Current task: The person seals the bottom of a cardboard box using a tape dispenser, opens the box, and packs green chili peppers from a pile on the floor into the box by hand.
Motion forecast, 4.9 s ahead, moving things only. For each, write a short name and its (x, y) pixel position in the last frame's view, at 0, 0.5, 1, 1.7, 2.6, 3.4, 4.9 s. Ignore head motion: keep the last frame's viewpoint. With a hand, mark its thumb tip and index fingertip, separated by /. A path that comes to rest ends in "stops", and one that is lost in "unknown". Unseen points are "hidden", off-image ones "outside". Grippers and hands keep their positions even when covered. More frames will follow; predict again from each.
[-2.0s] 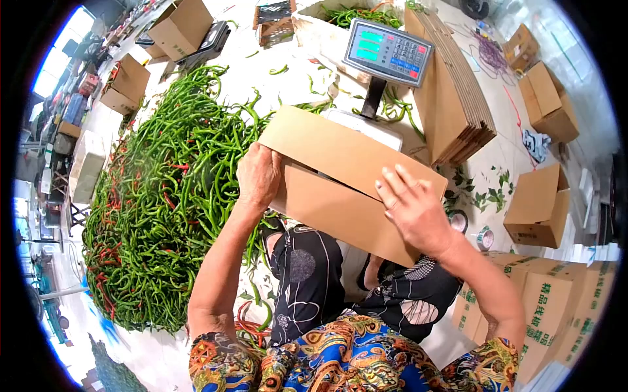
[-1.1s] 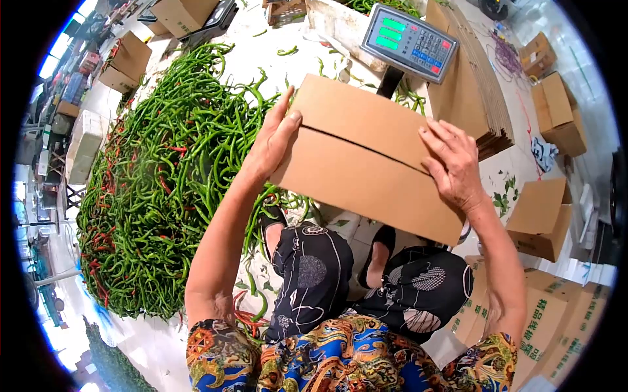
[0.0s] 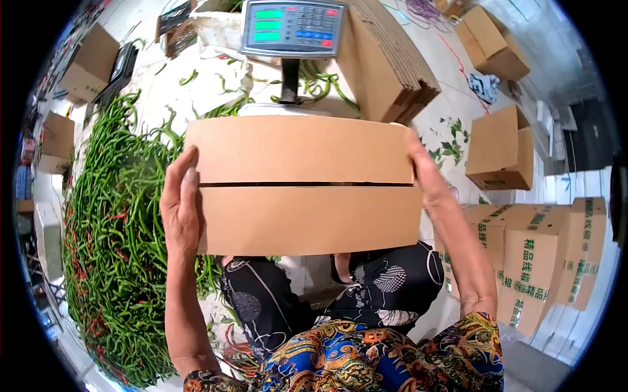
brown cardboard box: (306, 185) (295, 199) (280, 197) (275, 195) (255, 198) (291, 200) (265, 198)
yellow tape dispenser: hidden hidden hidden hidden hidden (405, 207) (358, 164)
left hand: (190, 172)/(192, 149) (180, 177)/(190, 160) (163, 187)/(178, 154) (202, 188)/(180, 155) (198, 195)/(182, 160) (186, 166)/(184, 150) (190, 169)/(188, 149)
right hand: (407, 134)/(390, 129) (381, 156)/(395, 142) (382, 157)/(394, 142) (364, 172)/(383, 142) (267, 209)/(273, 131) (425, 169)/(429, 164) (360, 227)/(388, 142)

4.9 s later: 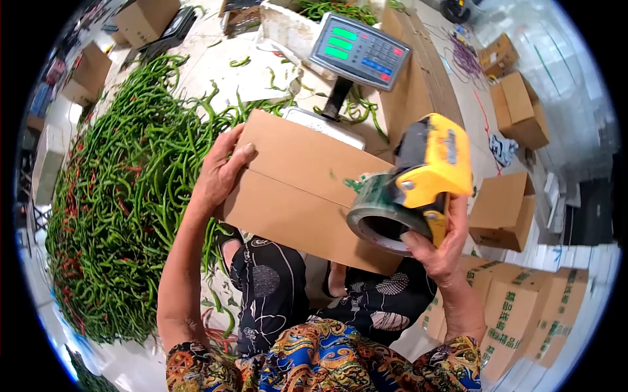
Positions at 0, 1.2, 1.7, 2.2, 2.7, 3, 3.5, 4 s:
brown cardboard box: (309, 194) (286, 188) stops
yellow tape dispenser: (417, 186) (385, 217) (388, 221) (363, 217) (350, 191) (326, 176) (284, 181) (267, 173)
left hand: (249, 147)/(248, 128) (311, 172)/(308, 151) (314, 188)/(305, 193) (289, 207)/(285, 198) (293, 166)/(285, 164) (241, 131)/(235, 136) (160, 140)/(158, 147) (213, 139)/(214, 148)
right hand: (400, 234)/(435, 177) (366, 223)/(374, 200) (375, 228)/(396, 193) (354, 228)/(376, 185) (351, 228)/(367, 174) (345, 226)/(354, 159) (318, 230)/(321, 159) (303, 219)/(302, 153)

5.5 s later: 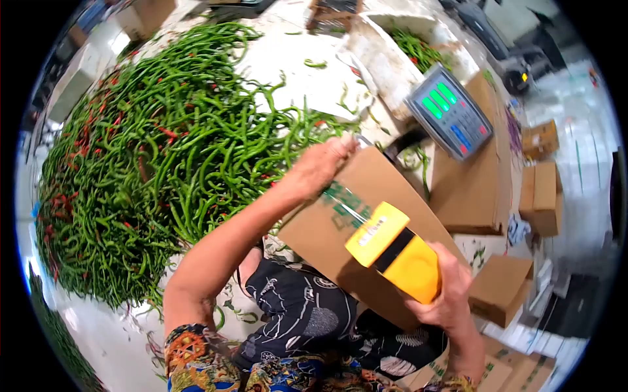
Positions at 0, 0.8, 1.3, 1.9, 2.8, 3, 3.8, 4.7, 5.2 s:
brown cardboard box: (363, 230) (442, 267) (432, 259) (436, 244) (413, 262) (412, 264) (416, 267) (419, 264) (446, 275)
yellow tape dispenser: (394, 253) (438, 278) (438, 273) (405, 261) (452, 306) (448, 312) (432, 309) (396, 304) (419, 308)
left hand: (352, 144)/(355, 147) (458, 270)/(471, 282) (453, 275)/(460, 286) (441, 143)/(428, 124) (373, 168)/(363, 126) (367, 164)/(366, 128) (367, 164)/(371, 130) (382, 162)/(372, 128) (377, 157)/(364, 123)
right hand: (405, 290)/(429, 244) (418, 289)/(418, 275) (418, 283)/(422, 270) (412, 283)/(431, 248) (459, 328)/(483, 301) (453, 330)/(474, 308) (432, 323)/(448, 307) (396, 313)/(403, 307) (454, 271)/(454, 254)

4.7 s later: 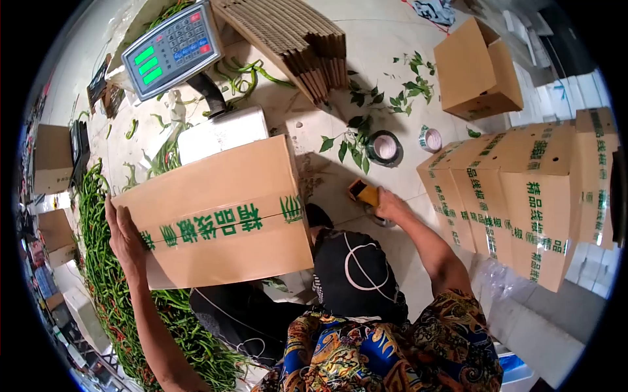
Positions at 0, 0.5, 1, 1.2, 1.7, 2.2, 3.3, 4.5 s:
brown cardboard box: (218, 218) (226, 211) (203, 227) (192, 229) (140, 263) (178, 236) (230, 204) (180, 239)
yellow tape dispenser: (369, 198) (385, 186) (385, 186) (385, 186) (385, 186) hidden hidden hidden
left hand: (117, 208)/(107, 194) (117, 208)/(107, 195) (99, 213)/(112, 208) (94, 224)/(108, 222) (103, 265)/(117, 251) (162, 293)/(170, 284) (167, 235)/(172, 223) (184, 291)/(167, 298)
right hand: (376, 207)/(380, 193) (297, 156)/(293, 132) (288, 157)/(278, 155) (273, 156)/(258, 166) (189, 261)/(134, 216) (267, 296)/(258, 300) (264, 136)/(273, 144) (243, 308)/(222, 294)

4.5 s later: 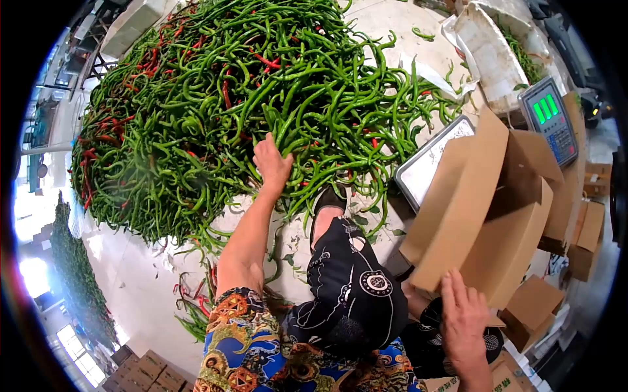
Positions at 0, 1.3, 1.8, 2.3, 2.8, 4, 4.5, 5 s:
brown cardboard box: (486, 216) (497, 229) stops
bunch of green chili peppers: (280, 132) (370, 141) (372, 174) (420, 198) (420, 211) (505, 215) (532, 261) (511, 243)
left hand: (287, 155)/(267, 134) (347, 185)/(353, 145) (291, 118)/(309, 109) (179, 219)/(180, 213) (207, 247)/(210, 245) (464, 219)/(462, 207) (479, 159)/(474, 152) (549, 217)/(545, 196)
right hand: (450, 306)/(452, 279) (351, 166)/(346, 154) (405, 168)/(404, 137) (455, 198)/(452, 147) (463, 207)/(461, 161) (512, 225)/(512, 194) (548, 271)/(552, 231) (510, 229)/(512, 197)

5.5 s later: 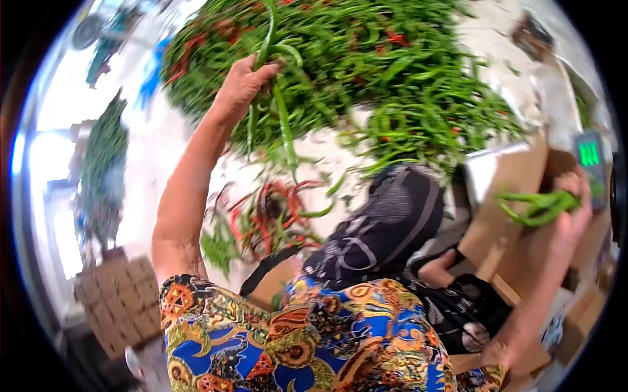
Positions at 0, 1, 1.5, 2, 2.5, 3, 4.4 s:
bunch of green chili peppers: (538, 206) (564, 234) (572, 253) (568, 243) (571, 231) (575, 234) (580, 259)
left hand: (280, 64)/(283, 65) (434, 20)/(440, 20) (561, 275)/(580, 217) (573, 255)/(576, 237) (583, 227)/(581, 221) (582, 237)/(582, 228) (573, 271)/(583, 255)
right hand: (584, 182)/(580, 171) (599, 227)/(597, 206) (603, 244)/(592, 235) (582, 257)/(578, 235) (588, 280)/(586, 264) (588, 279)/(585, 266) (588, 270)/(591, 261)

